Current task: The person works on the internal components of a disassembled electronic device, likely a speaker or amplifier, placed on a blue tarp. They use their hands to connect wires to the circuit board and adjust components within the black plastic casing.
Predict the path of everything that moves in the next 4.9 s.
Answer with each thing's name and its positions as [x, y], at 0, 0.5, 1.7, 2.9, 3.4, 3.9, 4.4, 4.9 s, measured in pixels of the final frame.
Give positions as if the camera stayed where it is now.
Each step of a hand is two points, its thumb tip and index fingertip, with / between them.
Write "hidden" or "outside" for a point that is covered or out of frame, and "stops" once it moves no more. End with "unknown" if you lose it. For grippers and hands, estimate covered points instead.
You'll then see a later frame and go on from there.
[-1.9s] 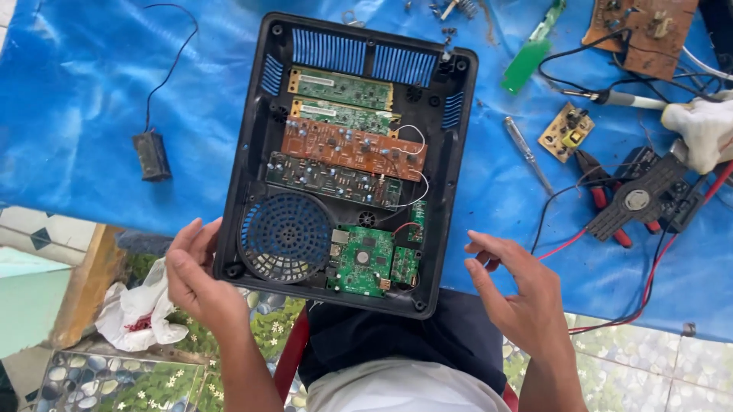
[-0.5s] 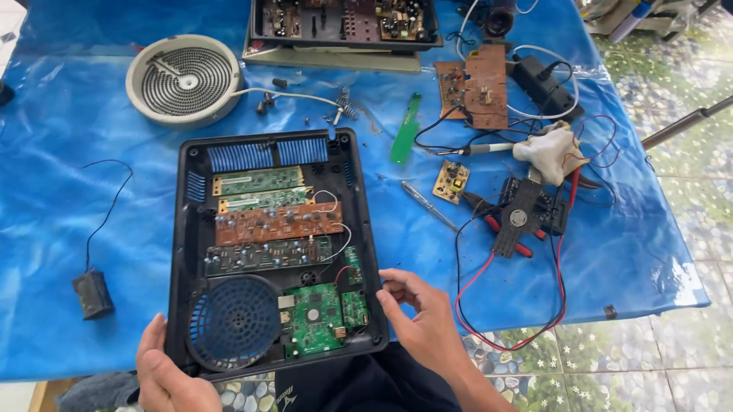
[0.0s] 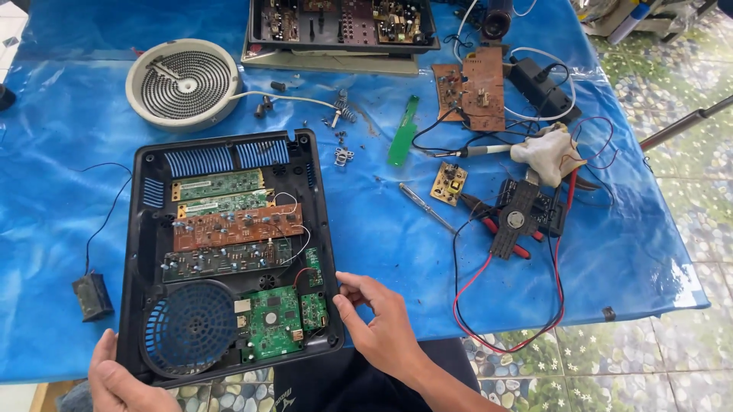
black plastic casing with circuit boards: [228, 254] [226, 254] [180, 249] [303, 248] [302, 246] [303, 248] [293, 246] [293, 244]
small black component with wire: [93, 296] [93, 296] [93, 296] [93, 296] [93, 296] [98, 286] [154, 283] [313, 274]
left hand: [98, 363]/[110, 336] [102, 358]/[113, 333] [57, 362]/[55, 341] [167, 375]/[206, 349] [145, 349]/[164, 329] [108, 259]/[35, 282] [98, 265]/[148, 273] [282, 256]/[302, 243]
right hand: [338, 301]/[334, 274] [337, 302]/[333, 274] [280, 312]/[288, 266] [412, 270]/[405, 245] [411, 268]/[406, 241] [433, 270]/[429, 248] [372, 276]/[360, 256] [314, 312]/[306, 263]

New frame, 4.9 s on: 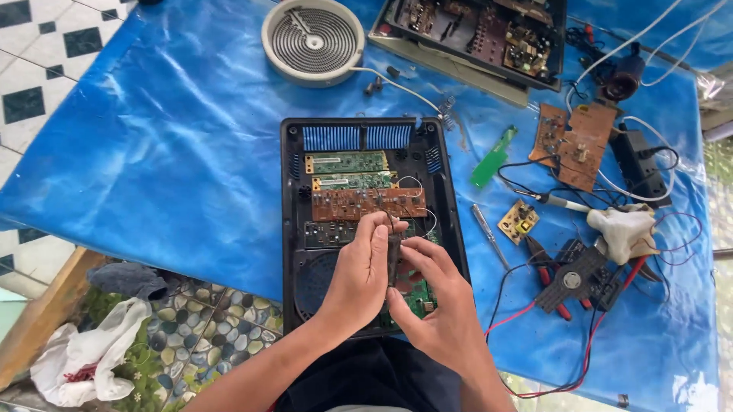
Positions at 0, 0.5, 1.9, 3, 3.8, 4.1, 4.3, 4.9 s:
small black component with wire: [394, 257] [409, 254] [431, 187] [428, 182] [425, 180] [424, 182] [436, 181] hidden
left hand: [388, 233]/[401, 227] [407, 234]/[425, 216] [393, 101]/[414, 97] [410, 96]/[427, 93] [387, 79]/[406, 72] [412, 62]/[428, 53] [441, 54]/[458, 45] [453, 48]/[480, 39]
right hand: [391, 291]/[397, 246] [402, 271]/[407, 240] [432, 193]/[441, 190] [431, 201]/[436, 195] [419, 199]/[438, 173] [426, 192]/[441, 168] [423, 185]/[441, 155] [434, 178]/[442, 169]

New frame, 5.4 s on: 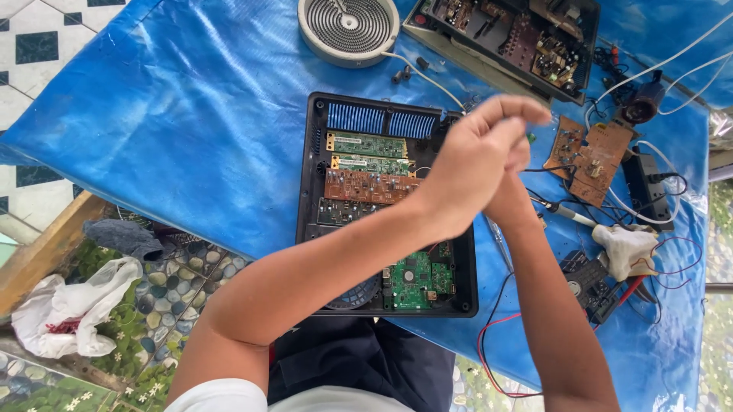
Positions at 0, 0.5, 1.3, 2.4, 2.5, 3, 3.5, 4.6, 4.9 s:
left hand: [521, 121]/[548, 120] [498, 209]/[522, 207] [417, 243]/[435, 237] [442, 270]/[457, 276] [442, 269]/[457, 276] [444, 270]/[459, 276] [444, 268]/[458, 276] [447, 275]/[462, 282] [434, 270]/[448, 276]
right hand: [456, 154]/[450, 149] [452, 183]/[435, 175] [441, 176]/[443, 170] [444, 191]/[439, 161] [446, 192]/[441, 163] [449, 194]/[444, 166] [447, 193]/[444, 167] [451, 204]/[443, 161] [449, 196]/[444, 161]

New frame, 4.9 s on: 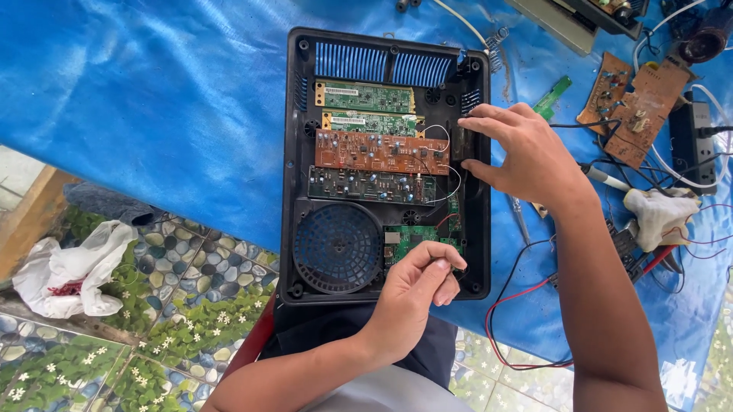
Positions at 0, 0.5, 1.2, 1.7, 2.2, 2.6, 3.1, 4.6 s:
left hand: [445, 261]/[462, 270] [453, 262]/[471, 270] [488, 294]/[505, 309] [498, 306]/[517, 319] [501, 306]/[518, 321] [498, 308]/[514, 321] [476, 306]/[493, 319] [364, 255]/[360, 259]
right hand: [465, 166]/[460, 121] [463, 156]/[464, 115] [456, 155]/[462, 114] [460, 163]/[465, 115] [454, 178]/[453, 117] [458, 173]/[452, 120] [463, 182]/[457, 121] [421, 241]/[419, 234]

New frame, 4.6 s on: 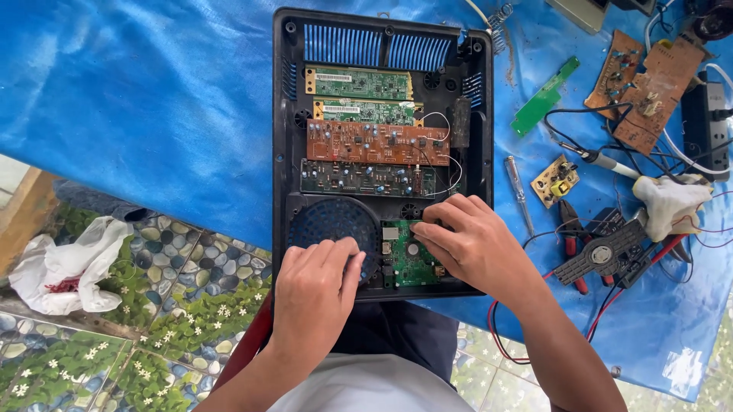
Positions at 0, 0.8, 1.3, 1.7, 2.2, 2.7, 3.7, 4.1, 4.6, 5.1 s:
left hand: [359, 255]/[354, 259] [359, 210]/[358, 204] [372, 194]/[371, 186] [378, 203]/[379, 197] [341, 218]/[338, 216] [355, 257]/[346, 268] [327, 276]/[321, 274] [289, 254]/[289, 257] [289, 249]/[259, 217] [286, 247]/[270, 229]
right hand: [419, 238]/[416, 231] [409, 229]/[409, 228] [413, 226]/[418, 225] [413, 226]/[416, 220] [399, 225]/[395, 219] [351, 253]/[346, 248] [372, 240]/[355, 253] [368, 245]/[363, 251] [372, 245]/[375, 253] [364, 259]/[358, 255]

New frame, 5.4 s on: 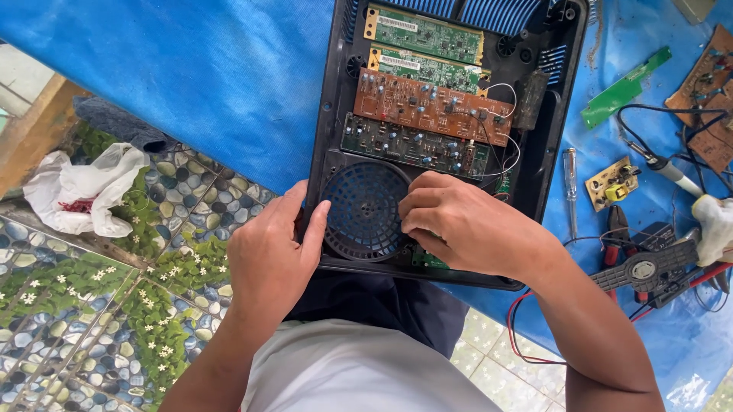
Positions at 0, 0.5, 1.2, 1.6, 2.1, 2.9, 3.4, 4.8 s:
right hand: [403, 240]/[409, 237] [412, 234]/[407, 228] [412, 239]/[410, 237] [414, 239]/[412, 238] [414, 236]/[411, 237] [419, 224]/[407, 211] [404, 226]/[405, 223] [424, 235]/[408, 220]

